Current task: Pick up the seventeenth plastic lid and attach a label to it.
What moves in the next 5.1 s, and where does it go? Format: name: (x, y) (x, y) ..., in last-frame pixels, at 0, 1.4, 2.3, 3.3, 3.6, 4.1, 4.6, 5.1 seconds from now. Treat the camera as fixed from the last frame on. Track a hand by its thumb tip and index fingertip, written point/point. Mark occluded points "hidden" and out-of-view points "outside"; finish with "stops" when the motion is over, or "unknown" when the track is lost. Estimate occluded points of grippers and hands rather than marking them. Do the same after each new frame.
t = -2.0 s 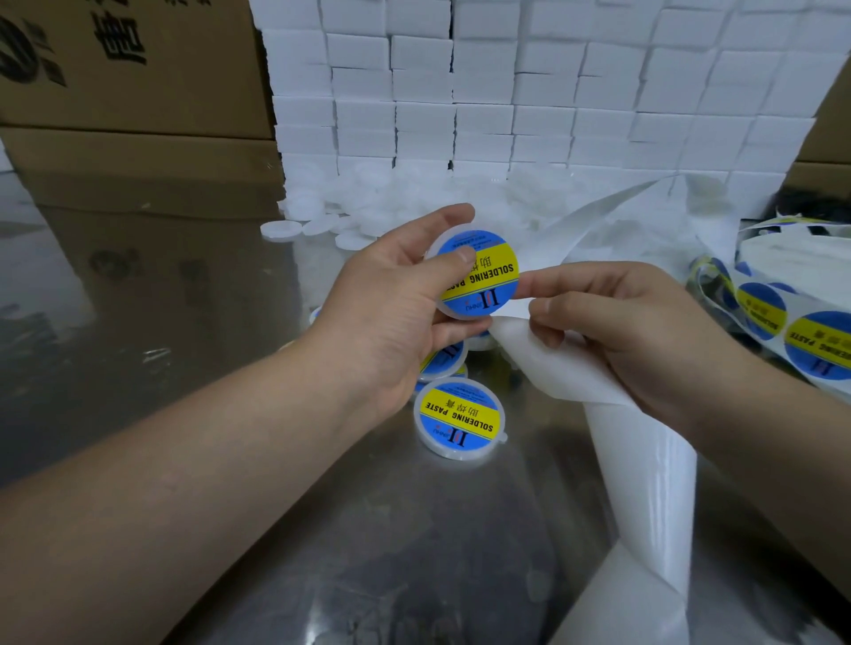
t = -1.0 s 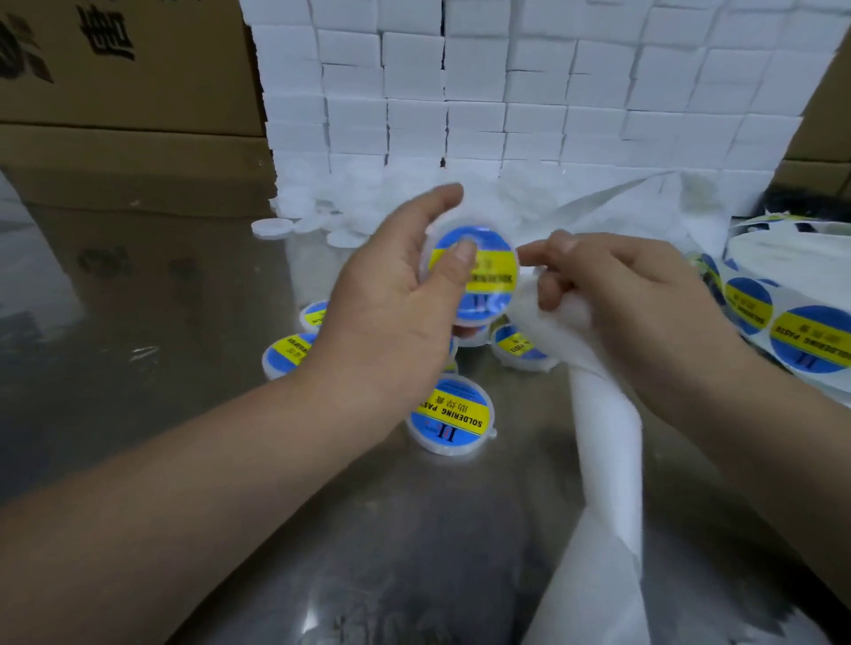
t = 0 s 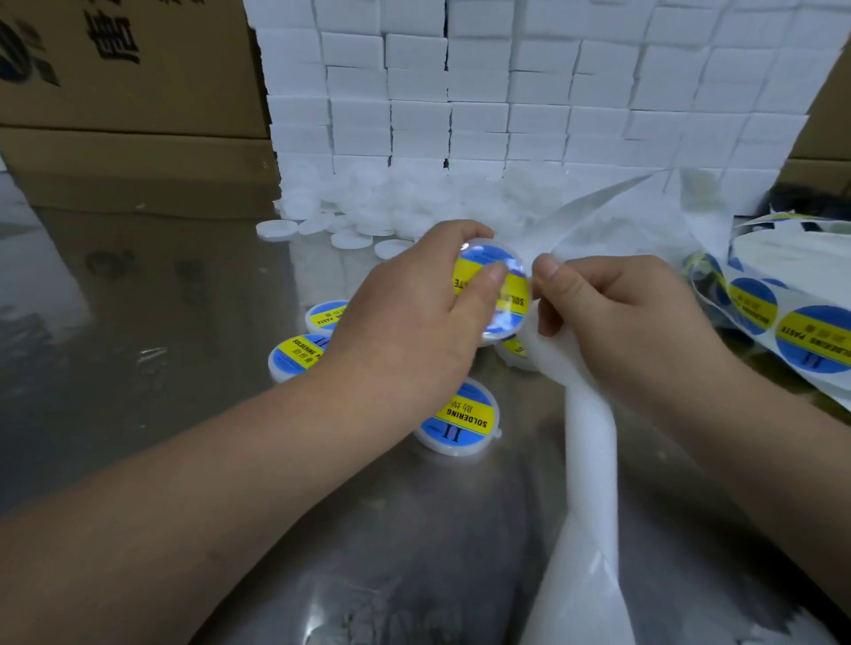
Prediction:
round white plastic lid: (487, 291) (545, 433) stops
round white plastic lid: hidden hidden hidden (453, 170) (481, 184) (463, 288) (399, 246) (404, 245)
round blue and yellow label: (487, 291) (545, 431) stops
round blue and yellow label: hidden (534, 241) (561, 247) (553, 248) (542, 246) (514, 259) (468, 240) (509, 250)
long white label backing strip: (565, 356) (560, 316) (564, 313) (558, 315) (554, 315) (543, 323) (532, 316) (556, 319)
left hand: (496, 254)/(511, 243) (516, 308)/(551, 283) (454, 230)/(457, 183) (445, 139)/(443, 143) (509, 164)/(533, 168) (528, 298)/(518, 257) (443, 224)/(450, 245) (481, 230)/(450, 219)
right hand: (527, 253)/(534, 336) (533, 276)/(497, 257) (541, 295)/(524, 272) (532, 297)/(518, 275) (524, 295)/(511, 280) (520, 299)/(493, 306) (522, 302)/(496, 305) (544, 285)/(517, 296)

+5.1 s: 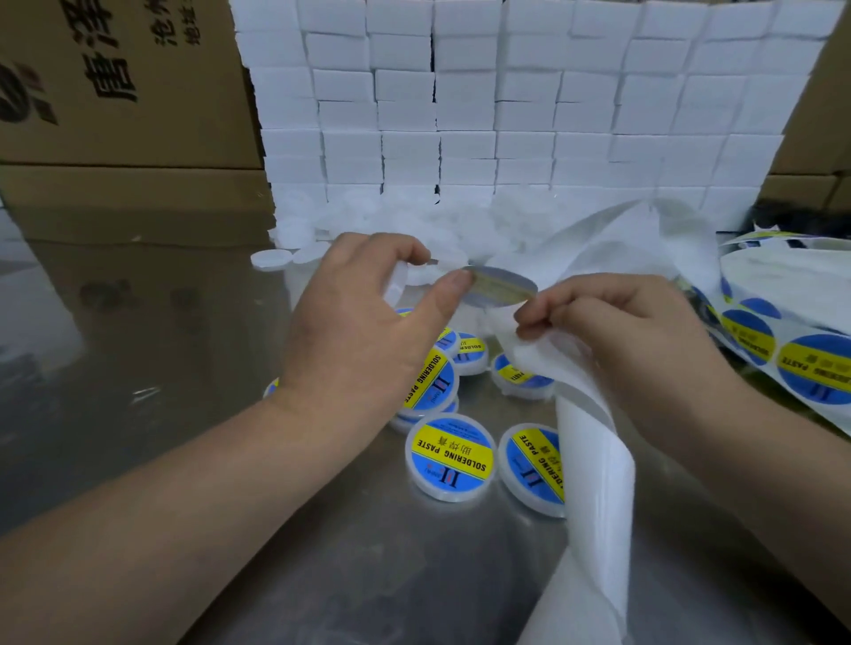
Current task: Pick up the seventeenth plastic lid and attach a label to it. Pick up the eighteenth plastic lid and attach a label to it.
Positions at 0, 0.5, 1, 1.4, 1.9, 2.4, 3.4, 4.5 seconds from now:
round white plastic lid: (396, 283) (395, 279) (418, 281) (438, 290) (452, 293) (454, 297) (488, 337) hidden
round blue and yellow label: (499, 286) (540, 266) (483, 289) (462, 299) (463, 298) (460, 300) (488, 337) hidden
long white label backing strip: (548, 352) (589, 336) (543, 361) (538, 379) (539, 378) (539, 380) (556, 399) (515, 320)
left hand: (471, 268)/(440, 257) (443, 295)/(426, 255) (405, 265)/(423, 247) (416, 268)/(446, 229) (457, 271)/(461, 224) (460, 278)/(465, 232) (500, 298)/(520, 282) (499, 305)/(504, 242)
right hand: (535, 318)/(508, 331) (558, 264)/(548, 279) (522, 314)/(502, 311) (511, 345)/(472, 323) (507, 342)/(473, 324) (503, 347)/(467, 327) (488, 321)/(513, 370) (528, 306)/(515, 253)

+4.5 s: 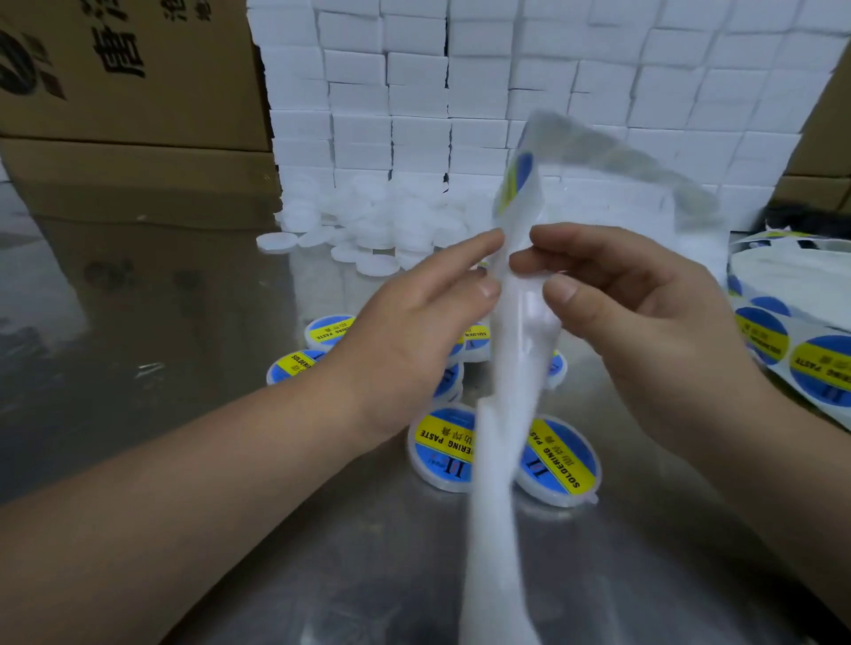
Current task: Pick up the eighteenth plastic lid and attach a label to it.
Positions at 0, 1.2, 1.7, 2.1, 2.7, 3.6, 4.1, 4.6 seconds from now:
round white plastic lid: hidden hidden (424, 226) (428, 244) (440, 263) (479, 328) (467, 313) (458, 302)
round blue and yellow label: (515, 184) (536, 235) (535, 234) (531, 238) (538, 239) (500, 265) (495, 293) (502, 276)
long white label backing strip: (525, 306) (562, 314) (556, 310) (554, 313) (561, 318) (548, 338) (543, 341) (539, 341)
left hand: (510, 291)/(516, 227) (429, 235)/(430, 202) (423, 254)/(416, 242) (412, 252)/(414, 247) (435, 134)/(426, 146) (531, 319)/(534, 271) (530, 315)/(512, 287) (516, 297)/(505, 286)
right hand: (540, 291)/(529, 236) (557, 300)/(535, 289) (549, 305)/(526, 295) (546, 304)/(522, 290) (550, 311)/(530, 294) (521, 328)/(497, 318) (522, 366)/(480, 321) (508, 323)/(493, 324)

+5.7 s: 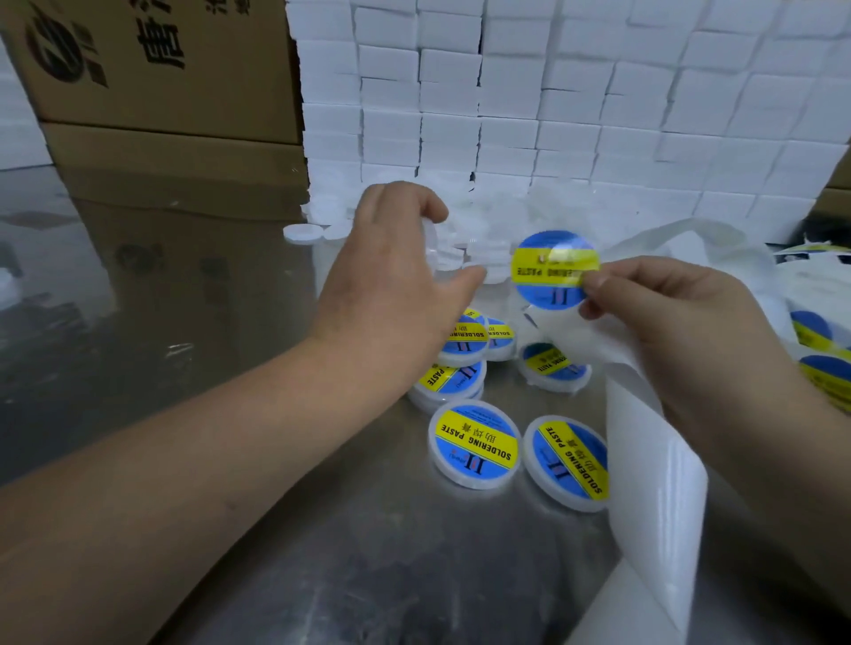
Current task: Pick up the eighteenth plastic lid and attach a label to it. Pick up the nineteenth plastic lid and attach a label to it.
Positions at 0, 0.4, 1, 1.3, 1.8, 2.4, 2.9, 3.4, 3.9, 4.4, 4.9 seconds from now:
round white plastic lid: (429, 243) (452, 258) (485, 289) (486, 292) (485, 295) (521, 313) (522, 329) (457, 395) stops
round blue and yellow label: (555, 270) (493, 302) (494, 293) (490, 293) (485, 297) (520, 313) (523, 328) (456, 392) stops
long white label backing strip: (592, 339) (579, 384) (578, 385) (576, 388) (575, 388) (593, 397) (585, 394) (581, 324) (551, 315) (610, 327) (626, 323)
left hand: (487, 260)/(449, 210) (462, 223)/(489, 193) (512, 260)/(536, 230) (521, 273)/(537, 231) (513, 277)/(539, 238) (533, 260)/(546, 275) (539, 261)/(535, 308) (439, 273)/(420, 232) (520, 292)/(553, 217) (572, 372)/(632, 335) (441, 198)/(468, 184)
right hand: (576, 270)/(572, 292) (524, 333)/(505, 331) (549, 342)/(494, 323) (545, 342)/(490, 322) (515, 337)/(489, 315) (533, 302)/(555, 357) (540, 310)/(554, 360) (565, 311)/(557, 233) (605, 239)/(575, 249) (596, 261)/(590, 251) (619, 293)/(604, 258)

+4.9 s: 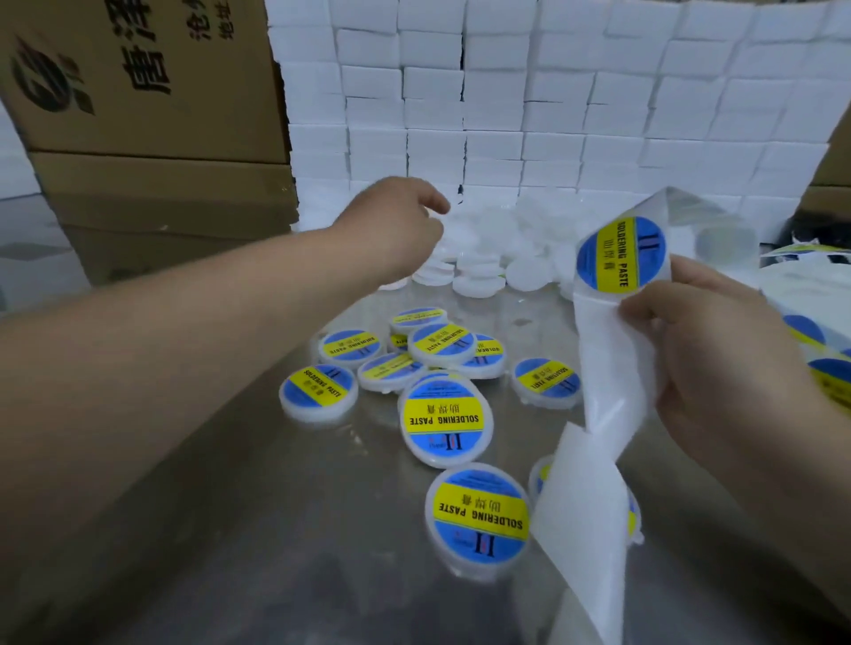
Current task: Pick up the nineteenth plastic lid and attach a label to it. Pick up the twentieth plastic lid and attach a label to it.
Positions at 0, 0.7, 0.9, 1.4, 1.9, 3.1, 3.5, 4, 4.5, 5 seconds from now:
round white plastic lid: hidden hidden hidden (512, 294) (400, 263) (390, 267) (451, 300) (470, 315) (460, 309) (508, 358)
round blue and yellow label: (621, 255) (605, 261) (599, 260) (543, 273) (475, 260) (567, 250) (490, 313) (478, 316) (466, 310) (505, 354)
long white label backing strip: (616, 339) (603, 342) (596, 339) (560, 354) (548, 338) (609, 347) (571, 395) (569, 405) (562, 404) (584, 430)
left hand: (427, 218)/(453, 202) (437, 238)/(434, 242) (458, 195)/(446, 196) (553, 288)/(564, 254) (454, 233)/(457, 262) (399, 217)/(410, 199) (450, 238)/(488, 237) (488, 280)/(513, 249) (488, 276)/(505, 244) (514, 295)/(528, 323)
right hand: (608, 308)/(590, 276) (598, 323)/(573, 282) (587, 319)/(566, 274) (544, 340)/(512, 302) (548, 340)/(530, 322) (582, 270)/(584, 304) (519, 338)/(526, 366) (513, 364)/(491, 345) (502, 352)/(491, 333) (492, 357)/(500, 353)

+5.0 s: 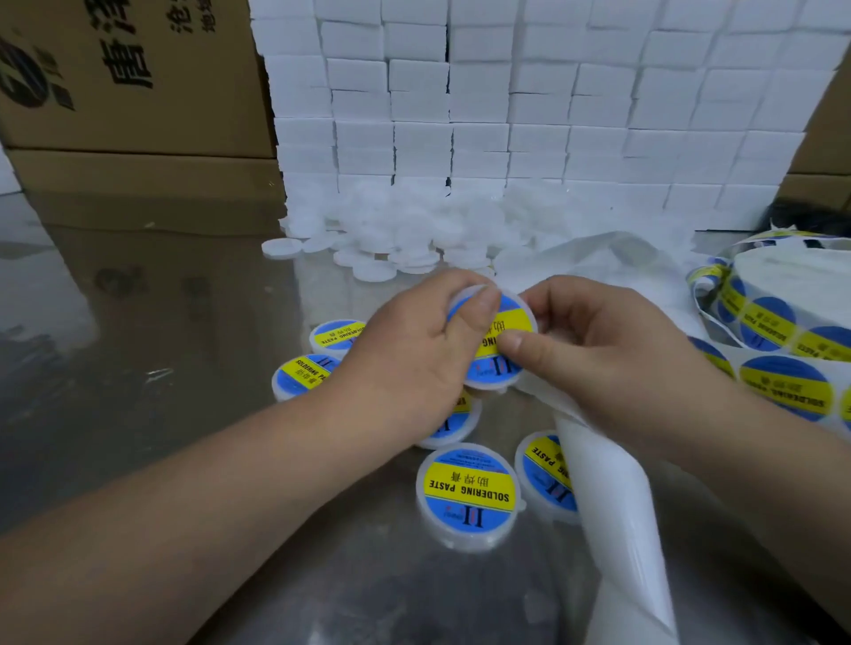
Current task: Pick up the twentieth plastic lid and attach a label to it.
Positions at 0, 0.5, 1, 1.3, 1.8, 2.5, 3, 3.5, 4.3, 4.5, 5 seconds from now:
round white plastic lid: (491, 336) (414, 320) (390, 336) (376, 346) (351, 362) (351, 362) (351, 362) hidden hidden hidden hidden
round white plastic lid: hidden hidden hidden hidden hidden hidden (467, 197) (463, 316) (446, 313) (381, 261) (396, 273)
round blue and yellow label: (491, 336) (423, 318) (402, 330) (386, 339) (354, 357) (354, 357) (354, 357) hidden hidden hidden hidden
round blue and yellow label: hidden hidden hidden (587, 245) (567, 262) (571, 255) (543, 248) (506, 286) (488, 295) (446, 248) (490, 270)
long white label backing strip: (565, 406) (536, 346) (500, 315) (560, 334) (575, 351) (570, 342) (560, 335) (554, 361) (534, 362) (521, 330) (540, 362)
left hand: (498, 279)/(512, 306) (415, 260)/(396, 253) (467, 293)/(495, 241) (528, 363)/(560, 331) (410, 219)/(447, 202) (462, 249)/(452, 248) (490, 185)/(489, 177) (520, 301)/(521, 251) (510, 300)/(498, 270) (431, 229)/(433, 240) (474, 255)/(440, 244)
right hand: (477, 339)/(486, 335) (504, 320)/(498, 244) (578, 257)/(567, 211) (559, 255)/(548, 275) (566, 315)/(531, 289) (555, 304)/(531, 275) (540, 284)/(530, 268) (513, 327)/(488, 303) (507, 322)/(488, 329) (520, 304)/(504, 297) (538, 313)/(504, 327)

